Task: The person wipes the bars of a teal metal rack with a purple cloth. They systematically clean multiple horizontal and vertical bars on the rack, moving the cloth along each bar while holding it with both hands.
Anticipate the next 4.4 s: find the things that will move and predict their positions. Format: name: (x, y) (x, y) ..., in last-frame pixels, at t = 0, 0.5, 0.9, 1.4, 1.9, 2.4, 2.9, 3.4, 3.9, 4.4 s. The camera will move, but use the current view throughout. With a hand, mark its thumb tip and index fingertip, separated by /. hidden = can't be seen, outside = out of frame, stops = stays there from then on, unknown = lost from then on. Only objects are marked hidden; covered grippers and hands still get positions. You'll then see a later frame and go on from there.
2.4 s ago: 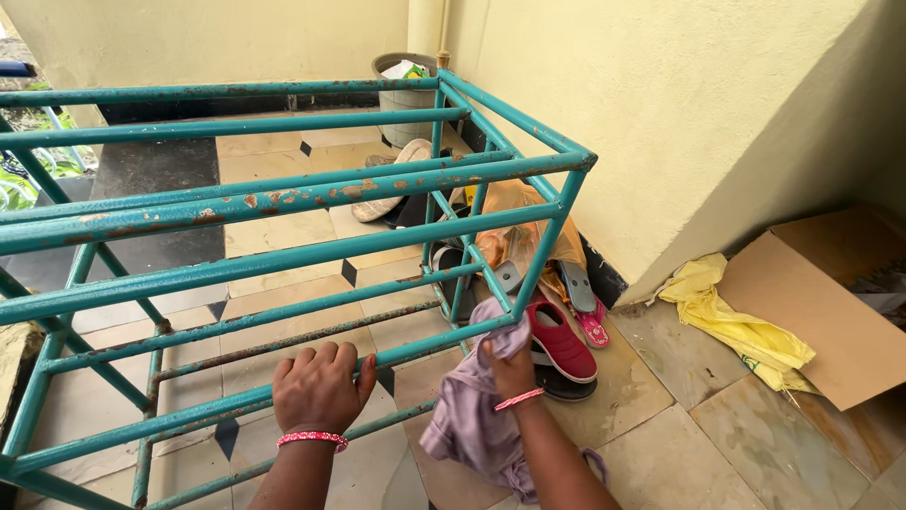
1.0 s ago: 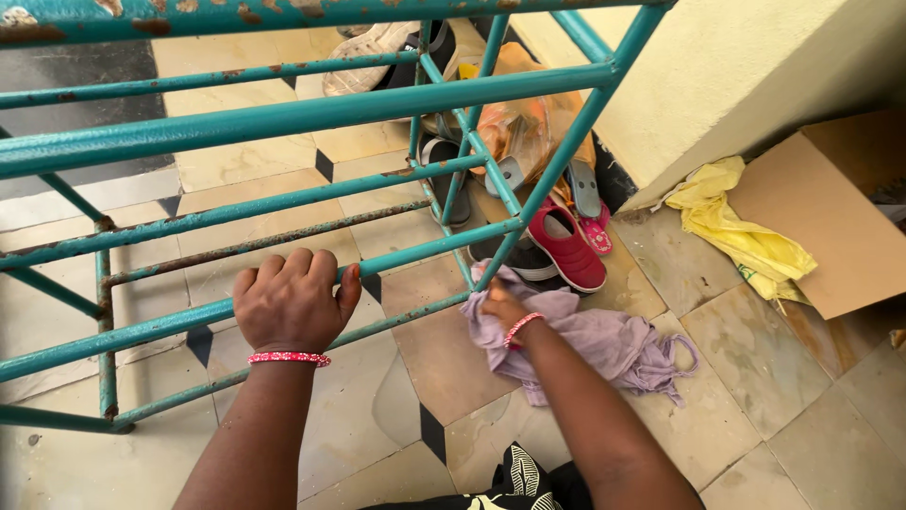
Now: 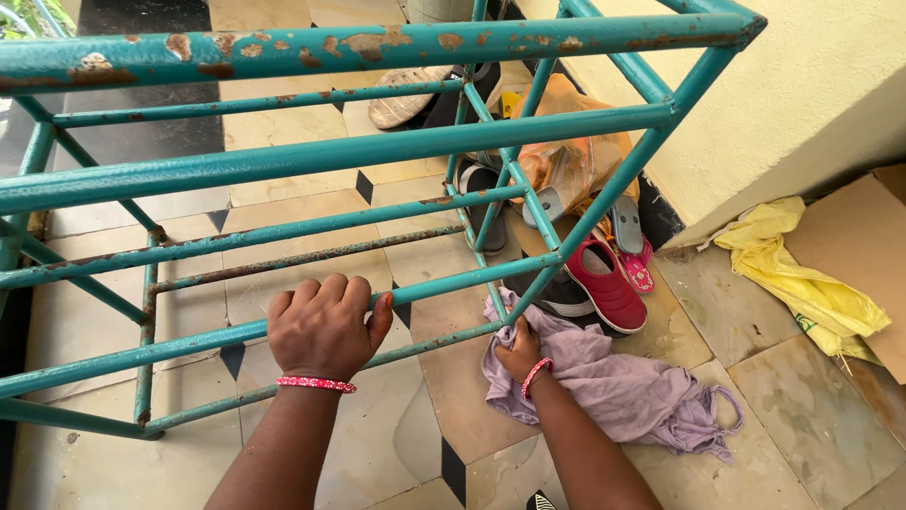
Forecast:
purple cloth: (602, 380) (613, 385) (555, 269) (544, 278) (523, 315) (592, 235) (536, 283) (581, 241) (575, 312) outside
left hand: (385, 285)/(353, 309) (382, 291)/(352, 309) (380, 299)/(351, 315) (383, 296)/(355, 310) (382, 318)/(384, 276) (373, 90)/(337, 15) (339, 91)/(322, 31) (340, 95)/(338, 17) (134, 110)/outside outside
right hand: (499, 343)/(509, 308) (552, 312)/(567, 305) (675, 151)/(661, 121) (625, 144)/(636, 118) (565, 252)/(566, 226) outside (606, 183)/(630, 121) (641, 57)/outside (640, 186)/(680, 129) unknown

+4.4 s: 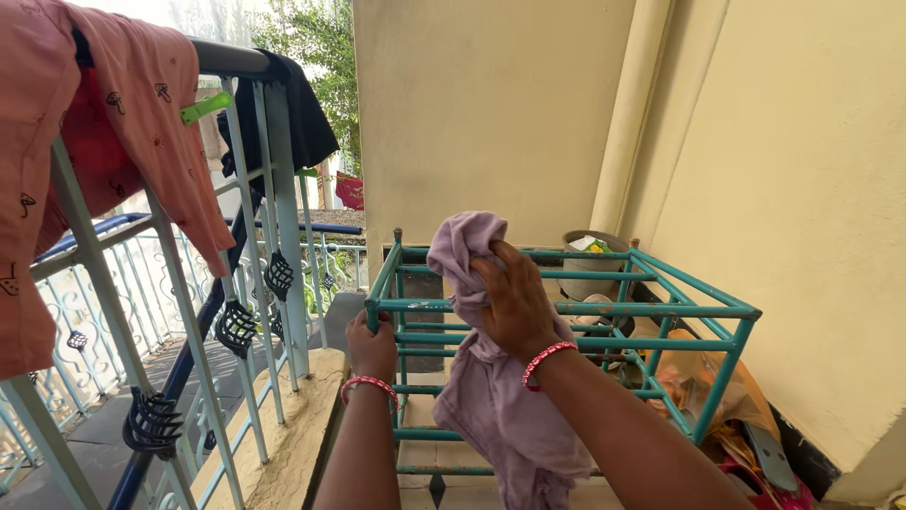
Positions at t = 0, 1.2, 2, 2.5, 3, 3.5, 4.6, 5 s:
purple cloth: (498, 375) (436, 402) (444, 387) (417, 403) (466, 394) (419, 393) (487, 397) (419, 410)
left hand: (384, 322)/(385, 318) (377, 322)/(370, 310) (381, 321)/(369, 302) (383, 323)/(370, 311) (382, 317)/(376, 311) (391, 324)/(377, 302) (383, 321)/(385, 320) (388, 326)/(383, 315)
right hand: (483, 294)/(476, 258) (406, 321)/(395, 302) (426, 312)/(406, 297) (368, 303)/(360, 290) (467, 303)/(455, 286) (369, 301)/(374, 291) (444, 299)/(458, 309) (370, 306)/(372, 293)

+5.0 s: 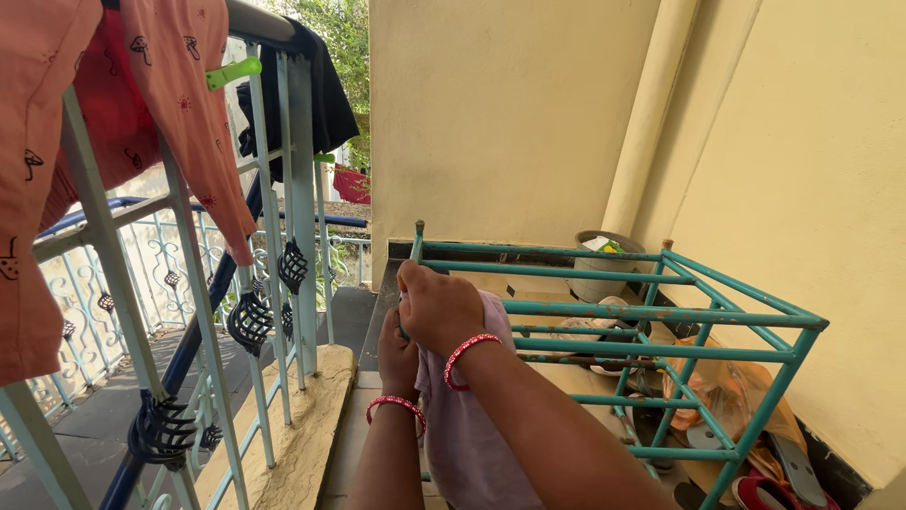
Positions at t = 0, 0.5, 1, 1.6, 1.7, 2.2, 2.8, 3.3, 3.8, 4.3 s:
purple cloth: (464, 418) (475, 404) (530, 412) (475, 401) (492, 403) (644, 424) (735, 435) (660, 418) (744, 438) (728, 448)
left hand: (418, 324)/(412, 311) (415, 320)/(411, 321) (419, 319)/(418, 315) (414, 322)/(411, 318) (413, 321)/(407, 319) (559, 327)/(562, 291) (586, 318)/(586, 299) (579, 323)/(582, 300) (574, 317)/(579, 300) (572, 316)/(577, 300)
right hand: (408, 302)/(409, 287) (426, 311)/(434, 303) (516, 313)/(532, 304) (453, 327)/(446, 301) (508, 327)/(498, 296) (615, 332)/(605, 302) (777, 321)/(774, 302) (651, 332)/(639, 301) (793, 331)/(799, 303) (785, 348)/(823, 319)

